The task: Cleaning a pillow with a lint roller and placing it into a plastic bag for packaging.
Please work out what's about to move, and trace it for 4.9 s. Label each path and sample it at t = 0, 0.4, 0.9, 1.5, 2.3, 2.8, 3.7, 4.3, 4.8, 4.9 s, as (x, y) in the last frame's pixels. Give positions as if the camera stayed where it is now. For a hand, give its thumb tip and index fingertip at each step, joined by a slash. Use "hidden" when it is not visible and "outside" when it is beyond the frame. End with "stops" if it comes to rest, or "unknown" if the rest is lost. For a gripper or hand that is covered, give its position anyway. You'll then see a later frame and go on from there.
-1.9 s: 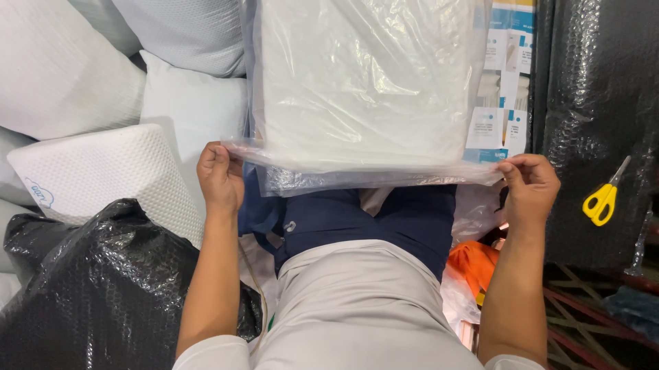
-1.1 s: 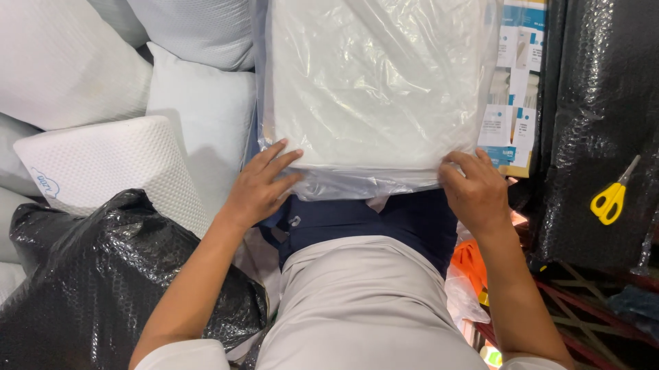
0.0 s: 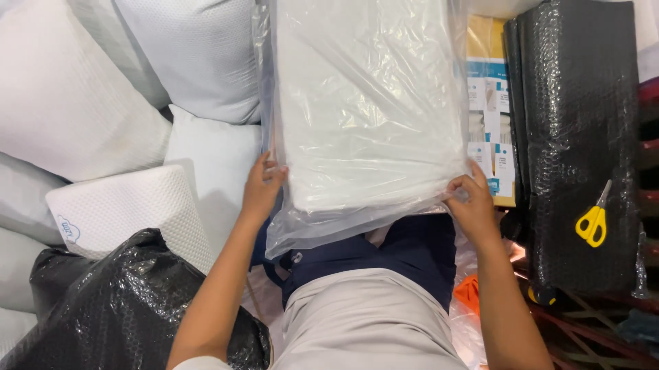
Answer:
clear plastic bag: (368, 113) (366, 110) (368, 107) (378, 129) (378, 164) (378, 165) (378, 163) (381, 152) (378, 154) (378, 159)
white rectangular foam pillow: (371, 98) (369, 92) (372, 88) (385, 111) (384, 141) stops
left hand: (285, 167)/(268, 153) (315, 161)/(290, 133) (336, 204)/(294, 139) (317, 184)/(287, 140) (283, 264)/(293, 256) (283, 240)/(290, 237) (263, 207)/(265, 206) (256, 191)/(263, 191) (258, 205)/(272, 209) (265, 207)/(278, 210)
right hand: (444, 196)/(451, 191) (436, 189)/(440, 185) (443, 194)/(460, 177) (449, 208)/(454, 195) (456, 259)/(449, 250) (429, 250)/(419, 240) (477, 265)/(473, 258) (514, 212)/(510, 213) (490, 256)/(486, 228) (461, 282)/(471, 237)

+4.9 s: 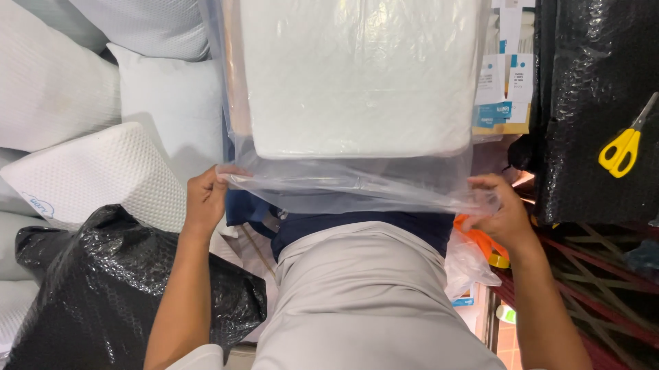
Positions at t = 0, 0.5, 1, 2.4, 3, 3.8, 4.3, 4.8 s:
clear plastic bag: (358, 95) (357, 99) (357, 88) (355, 94) (355, 84) (355, 72) (354, 55) (353, 57)
left hand: (224, 173)/(245, 171) (247, 196)/(254, 190) (237, 185)/(248, 181) (261, 217)/(272, 200) (237, 188)/(237, 188) (211, 166)/(220, 159) (220, 129)/(222, 125) (294, 173)/(282, 127)
right hand: (459, 231)/(474, 178) (474, 209)/(473, 194) (501, 189)/(502, 186) (504, 198)/(501, 195) (521, 177)/(528, 179) (522, 157)/(523, 165) (501, 140)/(520, 116) (479, 150)/(473, 148)

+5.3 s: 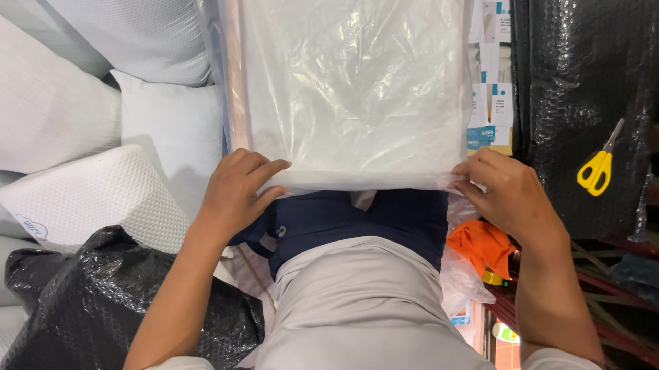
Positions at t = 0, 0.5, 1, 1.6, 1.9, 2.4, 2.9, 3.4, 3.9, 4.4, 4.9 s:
clear plastic bag: (352, 90) (353, 92) (354, 86) (353, 87) (352, 86) (353, 91) (352, 78) (348, 85) (348, 84) (343, 55) (341, 30)
left hand: (288, 187)/(285, 165) (282, 193)/(272, 188) (278, 169)/(271, 169) (270, 163)/(258, 164) (272, 153)/(264, 157) (271, 151)/(263, 156) (272, 150)/(256, 156) (270, 149)/(242, 153) (254, 119)/(240, 147) (236, 107)/(241, 124) (456, 113)/(459, 115)
right hand: (456, 181)/(462, 176) (456, 174)/(455, 171) (455, 183)/(455, 168) (463, 163)/(459, 162) (462, 151)/(460, 152) (466, 148)/(462, 145) (467, 144)/(462, 141) (463, 137)/(467, 134) (458, 126)/(453, 129) (521, 114)/(508, 121) (591, 169)/(606, 177)

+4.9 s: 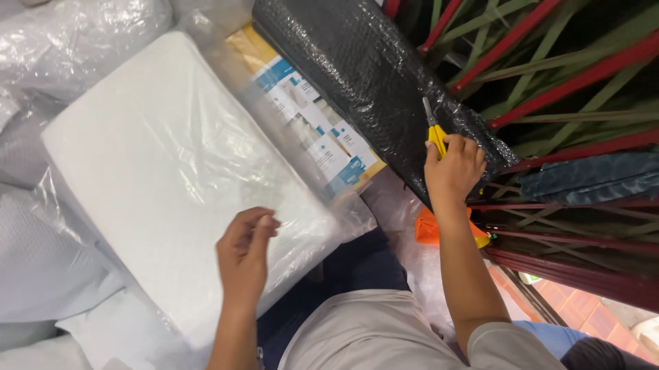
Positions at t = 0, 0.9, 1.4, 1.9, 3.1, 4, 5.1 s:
yellow-handled scissors: (436, 132) (477, 126) (456, 143) (457, 135) (453, 126) (456, 118) (448, 124)
piece of clear tape: hidden hidden (435, 91) (428, 99) (418, 99) (415, 110) (307, 204)
left hand: (268, 218)/(274, 214) (455, 57)/(434, 56) (430, 90)/(419, 87) (422, 95)/(413, 92) (416, 100)/(404, 94) (418, 111)/(404, 101) (308, 201)/(291, 189)
right hand: (431, 144)/(445, 142) (466, 139)/(475, 136) (455, 163)/(461, 153) (456, 153)/(465, 142) (451, 143)/(461, 134) (458, 135)/(465, 130) (306, 206)/(306, 200)

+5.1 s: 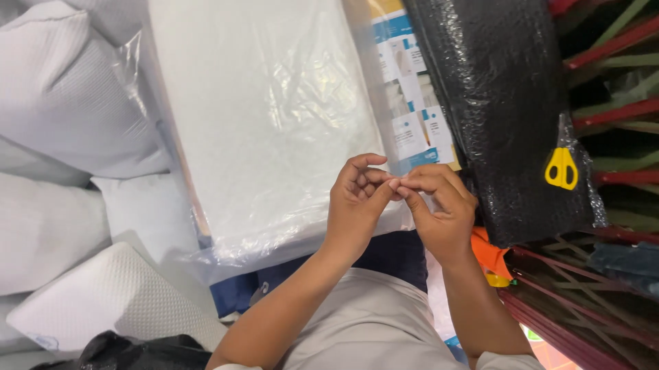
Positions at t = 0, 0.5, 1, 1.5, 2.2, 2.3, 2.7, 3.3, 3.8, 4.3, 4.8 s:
clear plastic bag: (273, 121) (273, 121) (273, 121) (285, 165) (276, 165) (271, 167) (254, 170) (254, 170) (254, 170) (271, 165) (271, 166)
piece of clear tape: (397, 183) (338, 197) (316, 213) (325, 213) (320, 209) (318, 209) (292, 240) (281, 234) (290, 238) (318, 213) (318, 202)
left hand: (398, 180)/(385, 161) (334, 193)/(322, 175) (308, 210)/(303, 202) (282, 245)/(272, 222) (273, 225)/(276, 215) (275, 228)/(277, 215) (271, 225)/(293, 241) (279, 230)/(280, 237) (277, 237)/(277, 236) (277, 234)/(273, 227) (271, 216)/(269, 213)
right hand: (399, 185)/(402, 179) (371, 209)/(368, 194) (322, 215)/(328, 211) (328, 228)/(323, 209) (322, 208)/(321, 208) (320, 208)/(318, 208) (307, 229)/(308, 241) (303, 259)/(296, 216) (301, 234)/(304, 232) (323, 221)/(317, 209) (316, 205)/(316, 191)

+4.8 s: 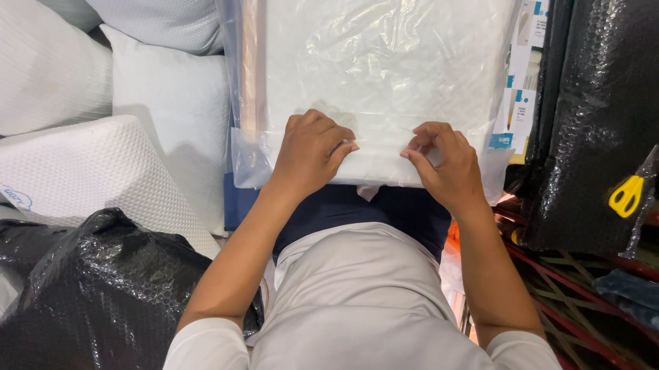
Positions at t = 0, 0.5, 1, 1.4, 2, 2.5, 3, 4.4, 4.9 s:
clear plastic bag: (381, 87) (380, 82) (381, 79) (381, 78) (378, 75) (378, 74) (377, 78) (373, 72) (377, 69)
piece of clear tape: (410, 146) (420, 139) (420, 132) (418, 128) (420, 124) (428, 113) (397, 129) (378, 122) (377, 122)
left hand: (355, 144)/(351, 140) (353, 138)/(349, 130) (347, 129)/(347, 128) (346, 125)/(346, 124) (364, 133)/(373, 134) (369, 151)/(384, 126) (367, 153)/(371, 119) (360, 155)/(370, 133) (362, 155)/(369, 134)
right hand: (404, 149)/(416, 134) (414, 142)/(425, 124) (419, 132)/(426, 123) (418, 127)/(426, 118) (413, 125)/(426, 114) (410, 123)/(431, 110) (397, 128)/(401, 130) (389, 118)/(391, 122) (379, 121)/(409, 88)

